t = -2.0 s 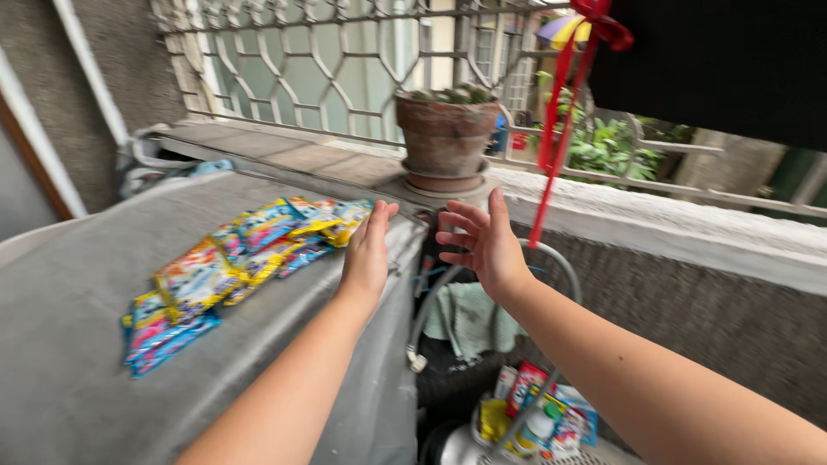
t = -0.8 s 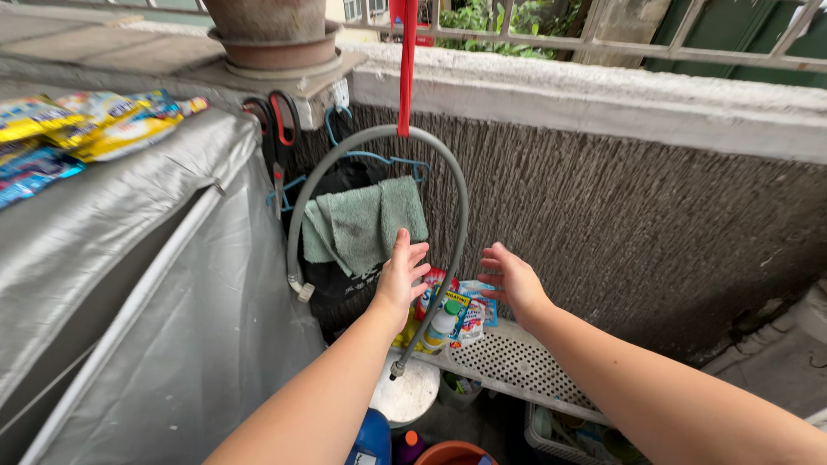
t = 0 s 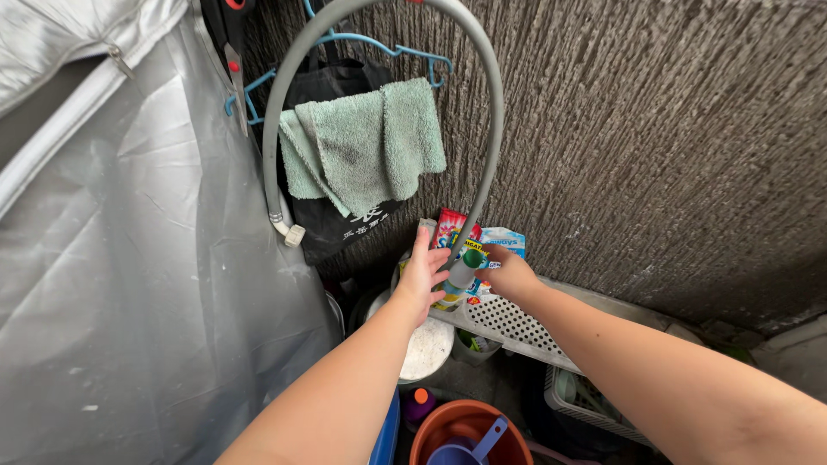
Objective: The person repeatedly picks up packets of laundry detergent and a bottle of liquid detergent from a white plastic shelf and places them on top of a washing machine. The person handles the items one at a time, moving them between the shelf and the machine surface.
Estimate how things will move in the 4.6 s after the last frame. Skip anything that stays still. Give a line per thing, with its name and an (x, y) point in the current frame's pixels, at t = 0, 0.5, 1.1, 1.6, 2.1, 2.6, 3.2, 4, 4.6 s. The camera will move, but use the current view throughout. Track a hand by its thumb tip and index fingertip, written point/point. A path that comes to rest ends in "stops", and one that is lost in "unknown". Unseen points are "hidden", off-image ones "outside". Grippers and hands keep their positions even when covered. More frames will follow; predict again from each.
white bottle with green cap: (459, 278) (454, 290) (429, 279) (350, 189) outside outside outside outside outside
left hand: (421, 231)/(446, 251) (417, 243)/(440, 263) (421, 257)/(421, 241) (387, 220)/(357, 173) (245, 83)/(199, 24) outside outside outside outside
right hand: (476, 274)/(482, 247) (464, 288)/(472, 260) (432, 247)/(439, 223) (357, 134)/(368, 99) outside outside outside outside outside

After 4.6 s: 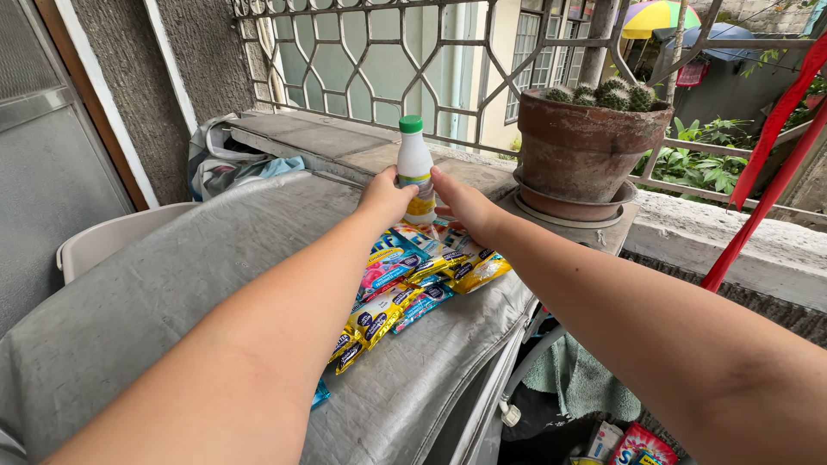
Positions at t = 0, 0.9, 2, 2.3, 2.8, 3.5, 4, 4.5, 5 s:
left hand: (417, 188)/(406, 170) (422, 165)/(402, 155) (603, 284)/(620, 280) (641, 339)/(667, 342) (646, 390)/(677, 402) (627, 423)/(662, 439) (627, 436)/(663, 453) (633, 439)/(661, 457) (660, 429)/(685, 450)
right hand: (435, 170)/(429, 181) (510, 157)/(475, 173) outside/(733, 306) outside/(771, 365) outside/(743, 439) outside outside outside outside

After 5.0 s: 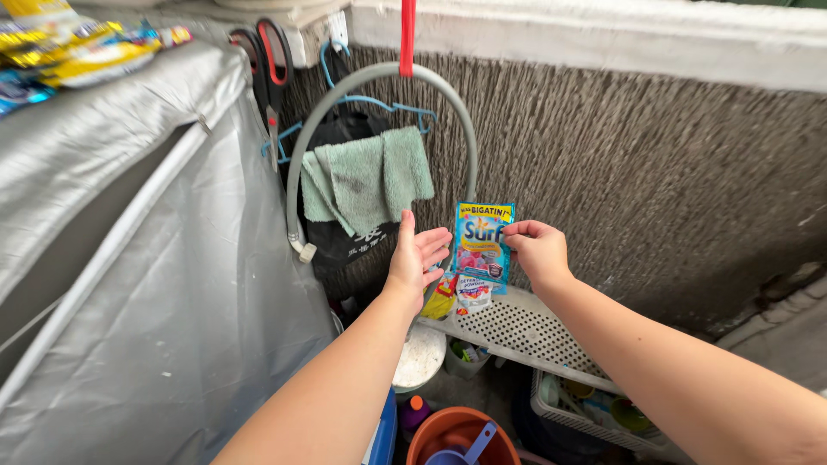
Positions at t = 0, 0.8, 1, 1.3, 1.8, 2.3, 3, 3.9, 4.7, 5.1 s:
blue Surf sachet: (483, 245) (392, 155) (331, 131) (231, 101) (57, 78) (15, 91) (16, 79) outside outside outside
left hand: (405, 214)/(446, 230) (381, 172)/(376, 154) (330, 157)/(324, 142) (237, 131)/(229, 115) (51, 107)/(33, 90) (13, 121)/outside outside outside (272, 160)/(203, 98) (389, 210)/(348, 166)
right hand: (506, 238)/(503, 233) (440, 147)/(436, 141) (392, 130)/(388, 119) (300, 138)/(283, 121) (140, 123)/(105, 85) (110, 136)/(71, 103) (83, 119)/(51, 85) (30, 109)/(33, 81) (315, 157)/(326, 80) (449, 203)/(475, 152)

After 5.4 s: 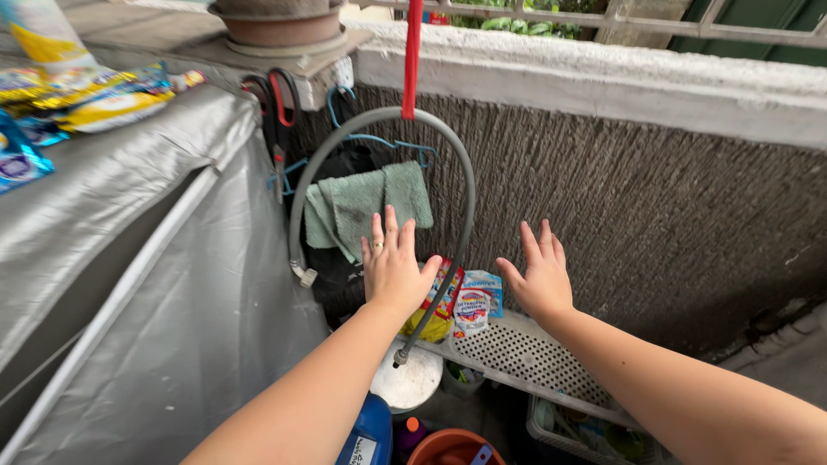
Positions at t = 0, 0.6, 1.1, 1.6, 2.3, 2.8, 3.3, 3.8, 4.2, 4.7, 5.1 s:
red Surf pouch: (443, 287) (443, 287) (443, 287) (450, 287) (485, 278) (500, 255) (448, 228) (341, 193) (244, 158) (59, 134) outside
left hand: (437, 260)/(409, 222) (435, 277)/(415, 247) (431, 285)/(413, 257) (433, 289)/(416, 261) (444, 288)/(426, 258) (453, 267)/(427, 235) (409, 236)/(380, 208) (324, 217)/(321, 211) (236, 191)/(233, 182) (64, 178)/(57, 168) outside
right hand: (499, 263)/(526, 224) (480, 285)/(491, 265) (466, 288)/(474, 276) (466, 284)/(461, 282) (503, 268)/(503, 264) (520, 245)/(522, 236) (479, 217)/(475, 202) (384, 175)/(377, 158) (307, 193)/(299, 177) (184, 200)/(163, 177) (86, 185)/(68, 166)

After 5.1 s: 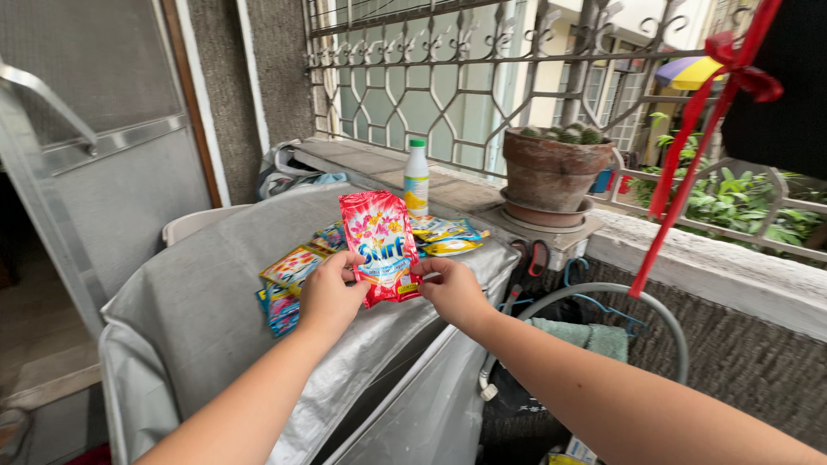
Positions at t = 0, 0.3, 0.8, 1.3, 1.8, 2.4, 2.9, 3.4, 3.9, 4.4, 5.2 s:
red Surf pouch: (381, 247) (362, 246) (360, 252) (357, 248) (337, 256) stops
left hand: (367, 283)/(360, 262) (358, 293)/(344, 265) (359, 294)/(340, 267) (391, 283)/(363, 249) (476, 267)/(471, 260) (555, 319)/(592, 338) (604, 359)/(643, 387) (620, 402)/(647, 432) (622, 434)/(649, 458) (625, 447)/(648, 462) outside
right hand: (421, 288)/(414, 274) (403, 286)/(396, 268) (378, 305)/(382, 285) (414, 280)/(417, 259) (566, 283)/(534, 273) (773, 372)/(689, 356) (825, 448)/(744, 431) outside outside outside outside

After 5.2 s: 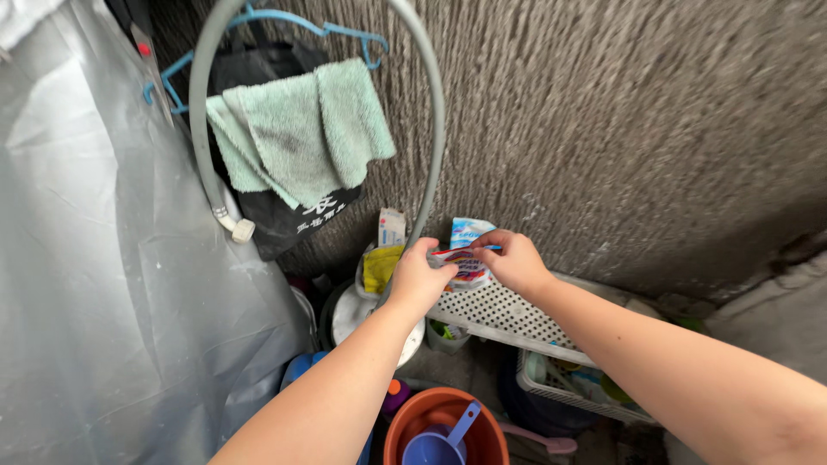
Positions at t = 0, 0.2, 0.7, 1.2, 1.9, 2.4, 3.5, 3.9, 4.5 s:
white detergent powder packet: (463, 267) (461, 265) (465, 250) (418, 210) (135, 25) outside outside outside outside
left hand: (454, 269)/(433, 243) (454, 269)/(426, 227) (451, 227)/(453, 228) (415, 163)/(423, 166) outside outside outside outside outside
right hand: (478, 252)/(476, 249) (483, 247)/(483, 243) (495, 208)/(492, 198) (460, 173)/(460, 156) (245, 119)/(253, 102) outside outside outside outside

